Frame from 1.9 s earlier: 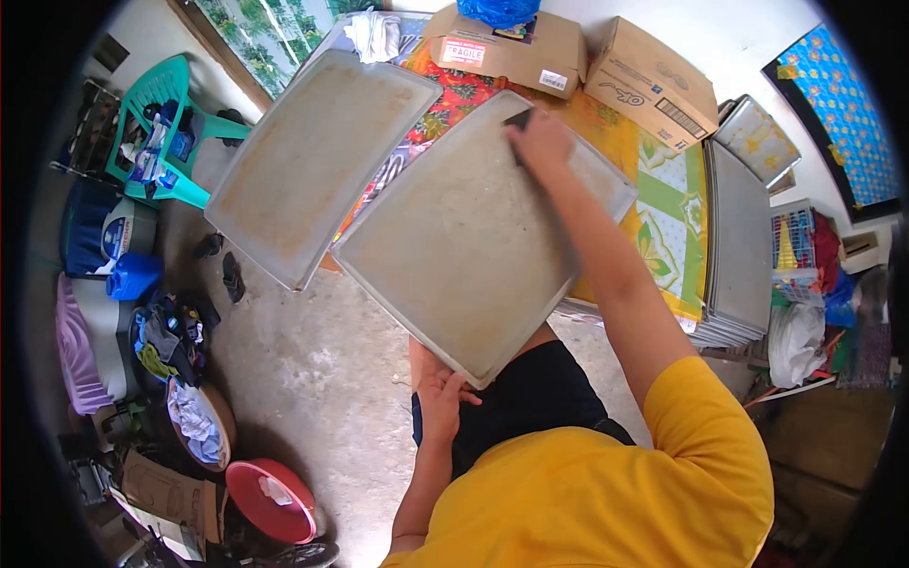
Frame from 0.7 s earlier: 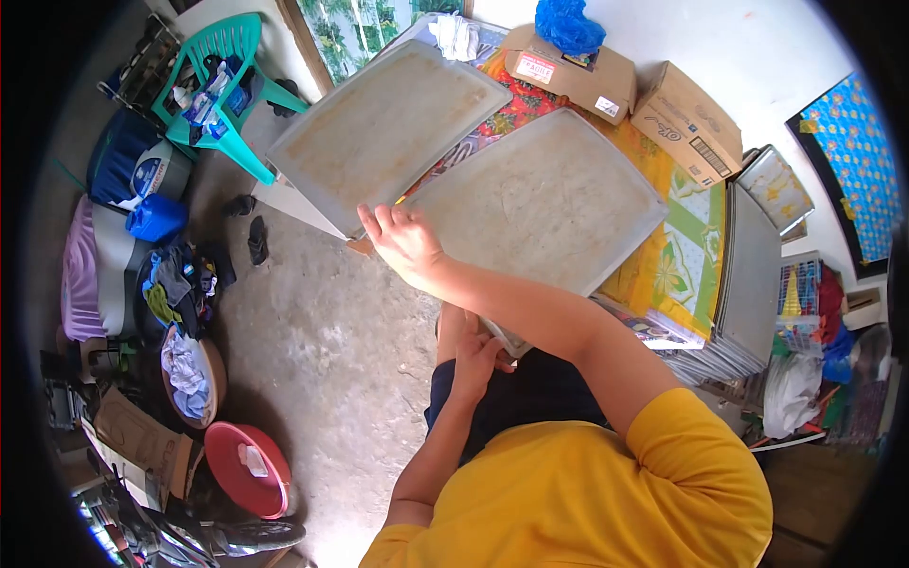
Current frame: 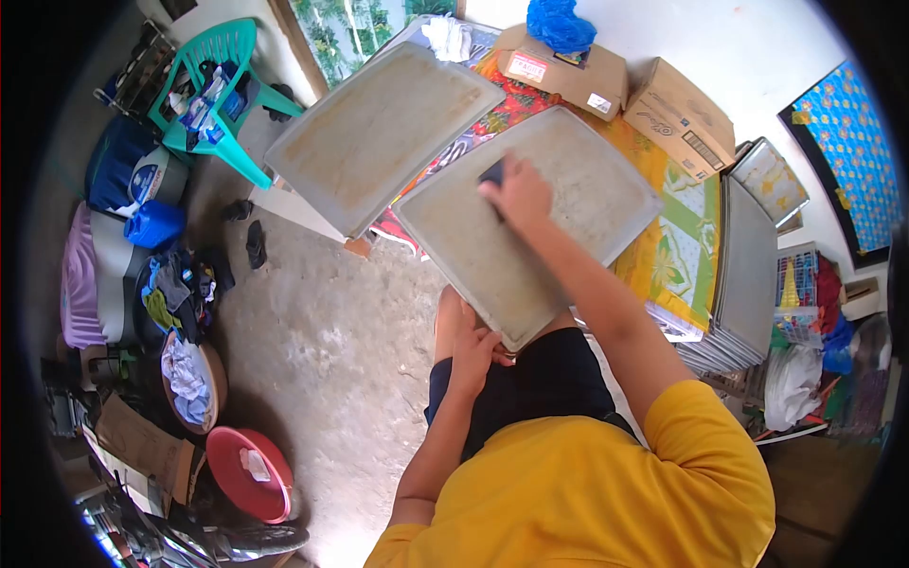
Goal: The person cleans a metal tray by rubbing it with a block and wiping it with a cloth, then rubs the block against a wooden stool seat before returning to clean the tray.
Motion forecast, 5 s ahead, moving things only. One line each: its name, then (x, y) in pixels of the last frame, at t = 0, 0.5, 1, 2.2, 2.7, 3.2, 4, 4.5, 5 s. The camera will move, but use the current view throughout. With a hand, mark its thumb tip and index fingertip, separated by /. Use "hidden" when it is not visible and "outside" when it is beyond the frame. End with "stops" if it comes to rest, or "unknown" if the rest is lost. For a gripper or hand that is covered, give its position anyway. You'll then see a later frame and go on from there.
large grey metal baking tray: (525, 224) (533, 222) (538, 220) (555, 219) (569, 208) (576, 200) (556, 220) (543, 217) (541, 219)
flat dark square scrubbing block: (494, 182) (512, 207) (522, 232) (532, 216) (655, 256) (649, 261) stops
pink patterned cloth: hidden hidden hidden hidden (605, 231) (611, 217) (620, 203) (607, 220) (391, 296)
left hand: (498, 335)/(471, 302) (499, 333)/(484, 302) (496, 330)/(481, 299) (493, 340)/(486, 313) (482, 295)/(502, 284) (478, 284)/(494, 273) (508, 319)/(495, 299) (502, 320)/(485, 301) (487, 325)/(494, 318)
right hand: (481, 187)/(510, 154) (507, 217)/(528, 179) (517, 237)/(541, 196) (556, 220)/(568, 202) (673, 260)/(684, 257) (588, 218)/(614, 193) (627, 222)/(639, 203) (587, 209)/(622, 187) (389, 292)/(388, 275)

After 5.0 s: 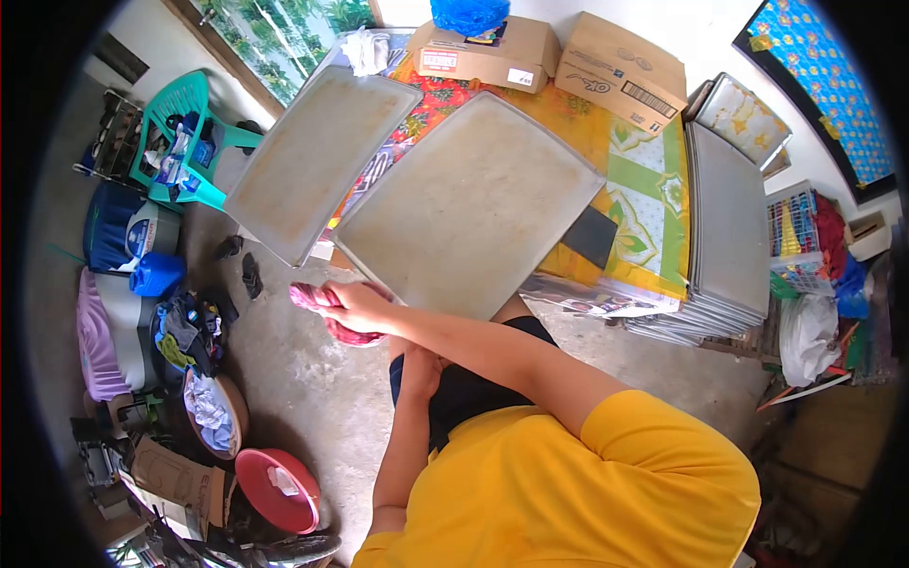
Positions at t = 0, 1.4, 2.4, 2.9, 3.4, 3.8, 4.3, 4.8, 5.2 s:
pink patterned cloth: (338, 312) (349, 249) (571, 182) (474, 123) (294, 310) (405, 210) (501, 113) (568, 170) (570, 224)
left hand: (424, 327)/(436, 318) (412, 323)/(403, 307) (423, 313)/(381, 291) (422, 312)/(377, 296) (421, 312)/(397, 298) (408, 294)/(391, 283) (401, 287)/(395, 278) (396, 282)/(395, 284) (395, 283)/(395, 281)
right hand: (324, 311)/(323, 296) (330, 237)/(332, 231) (545, 178)/(564, 154) (442, 138)/(454, 114) (299, 312)/(293, 302) (381, 234)/(366, 211) (472, 114)/(480, 97) (547, 166)/(555, 155) (546, 222)/(553, 214)

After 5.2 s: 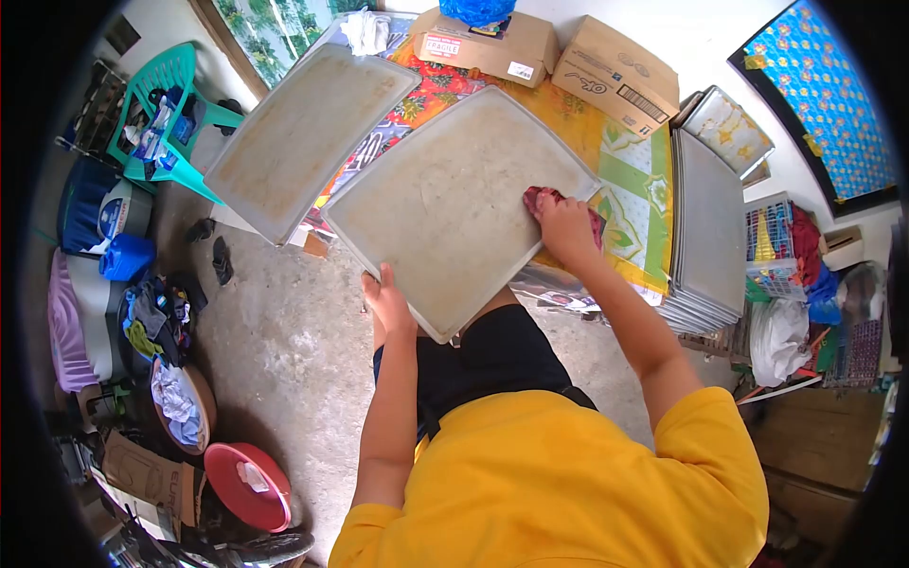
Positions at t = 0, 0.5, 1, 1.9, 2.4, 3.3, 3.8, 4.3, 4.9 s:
large grey metal baking tray: (457, 206) (462, 190) (454, 194) (467, 187) (471, 183) (466, 181) (467, 173) stops
pink patterned cloth: (562, 216) (448, 253) (567, 175) (436, 263) (461, 262) (368, 225) (367, 216) (367, 212) (352, 216)
left hand: (384, 266)/(384, 264) (386, 245)/(381, 242) (428, 320)/(424, 289) (388, 296)/(415, 285) (406, 290)/(421, 287) (379, 279)/(420, 270) (339, 292)/(354, 283) (327, 275)/(333, 261) (295, 220)/(301, 207)
right hand: (540, 212)/(547, 204) (450, 262)/(462, 251) (575, 170)/(580, 150) (442, 255)/(439, 223) (499, 269)/(514, 228) (371, 241)/(358, 210) (370, 238)/(353, 208) (372, 237)/(355, 209) (357, 237)/(354, 194)

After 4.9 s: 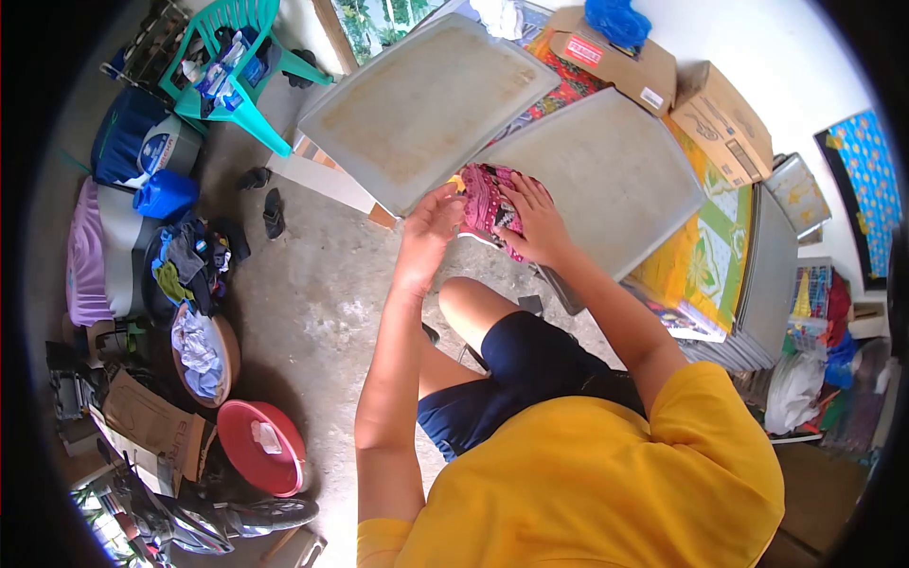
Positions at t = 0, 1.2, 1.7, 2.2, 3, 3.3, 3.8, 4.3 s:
pink patterned cloth: (497, 206) (504, 187) (554, 180) (601, 175) (540, 166) (541, 160) (588, 208) (590, 217)
round wooden stool with metal legs: hidden hidden (545, 411) (545, 411) (545, 411) (545, 411) (534, 408) (526, 394)
left hand: (460, 201)/(458, 187) (480, 161)/(481, 144) (547, 144)/(539, 137) (544, 153)/(541, 143) (410, 338)/(426, 314) (407, 353)/(423, 330) (493, 385)/(500, 348) (488, 401)/(455, 389)
right hand: (498, 229)/(505, 184) (500, 224)/(501, 169) (493, 218)/(492, 175) (606, 210)/(612, 165) (531, 187)/(540, 156) (532, 182)/(541, 154) (568, 250)/(605, 209) (602, 394)/(615, 387)

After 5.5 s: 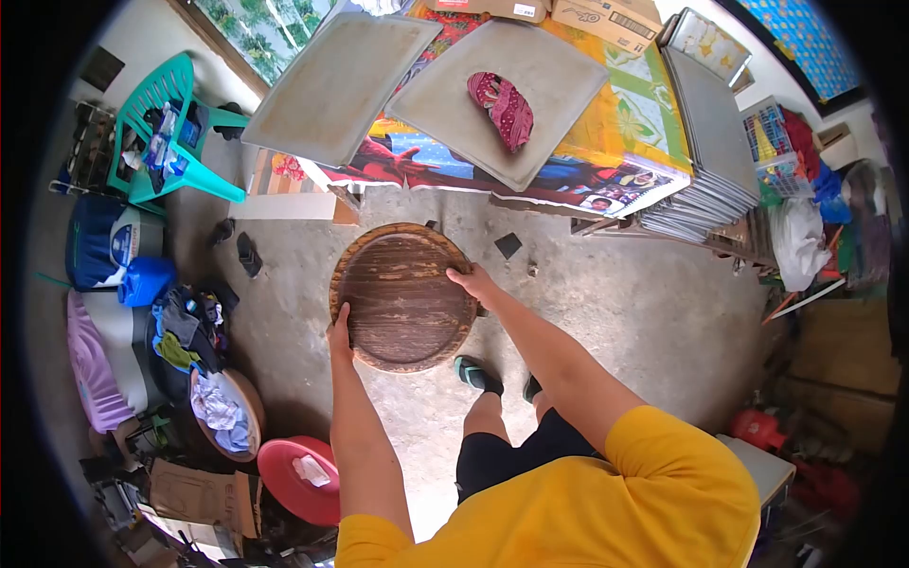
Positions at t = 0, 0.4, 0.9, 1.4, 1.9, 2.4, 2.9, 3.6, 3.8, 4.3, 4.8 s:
flat dark square scrubbing block: (508, 244) (508, 244) (508, 244) (508, 245) (509, 243) (511, 252) (591, 260) (493, 226) (482, 217) (521, 219) (536, 231)
pink patterned cloth: (501, 109) (501, 109) (501, 109) (501, 109) (501, 109) (501, 109) (501, 109) (496, 110) (492, 120) (508, 211) (523, 200)
left hand: (347, 300)/(346, 306) (431, 277)/(397, 262) (472, 269)/(441, 258) (468, 273)/(447, 262) (467, 278)/(448, 264) (467, 270)/(445, 269) (578, 251)/(556, 240) (487, 244)/(479, 236) (476, 238)/(470, 235) (529, 241)/(530, 238) (544, 259)/(544, 264)
right hand: (442, 271)/(455, 268) (471, 260)/(475, 269) (532, 251)/(536, 246) (508, 252)/(522, 240) (508, 249)/(522, 233) (511, 250)/(515, 250) (587, 252)/(585, 249) (484, 110)/(485, 73) (498, 110)/(478, 86) (530, 202)/(495, 197) (541, 190)/(502, 174)

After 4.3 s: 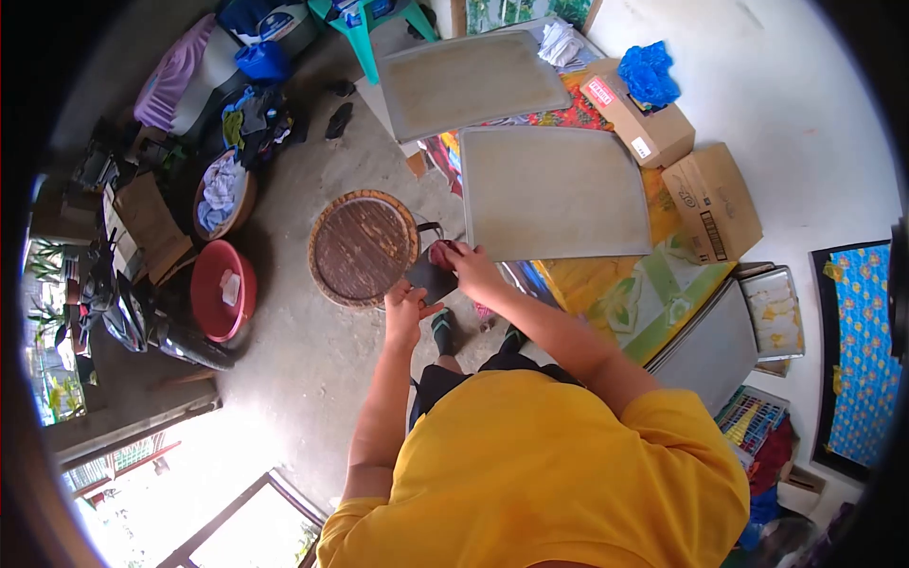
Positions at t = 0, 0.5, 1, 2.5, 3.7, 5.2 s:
large grey metal baking tray: (554, 192) (554, 192) (554, 192) (554, 192) (538, 207) (528, 217)
flat dark square scrubbing block: (430, 275) (426, 288) hidden (417, 257) (602, 305) (602, 305)
pink patterned cloth: (454, 267) (469, 270) (440, 311) (501, 285) (615, 217) (608, 173)
left hand: (420, 291)/(422, 290) (412, 308)/(407, 310) (389, 268)/(420, 264) (396, 242)/(418, 231) (484, 218)/(455, 199) (472, 199)/(459, 202)
right hand: (459, 274)/(441, 249) (472, 274)/(458, 241) (415, 310)/(411, 265) (496, 266)/(512, 243) (617, 200)/(630, 186) (604, 152)/(599, 133)

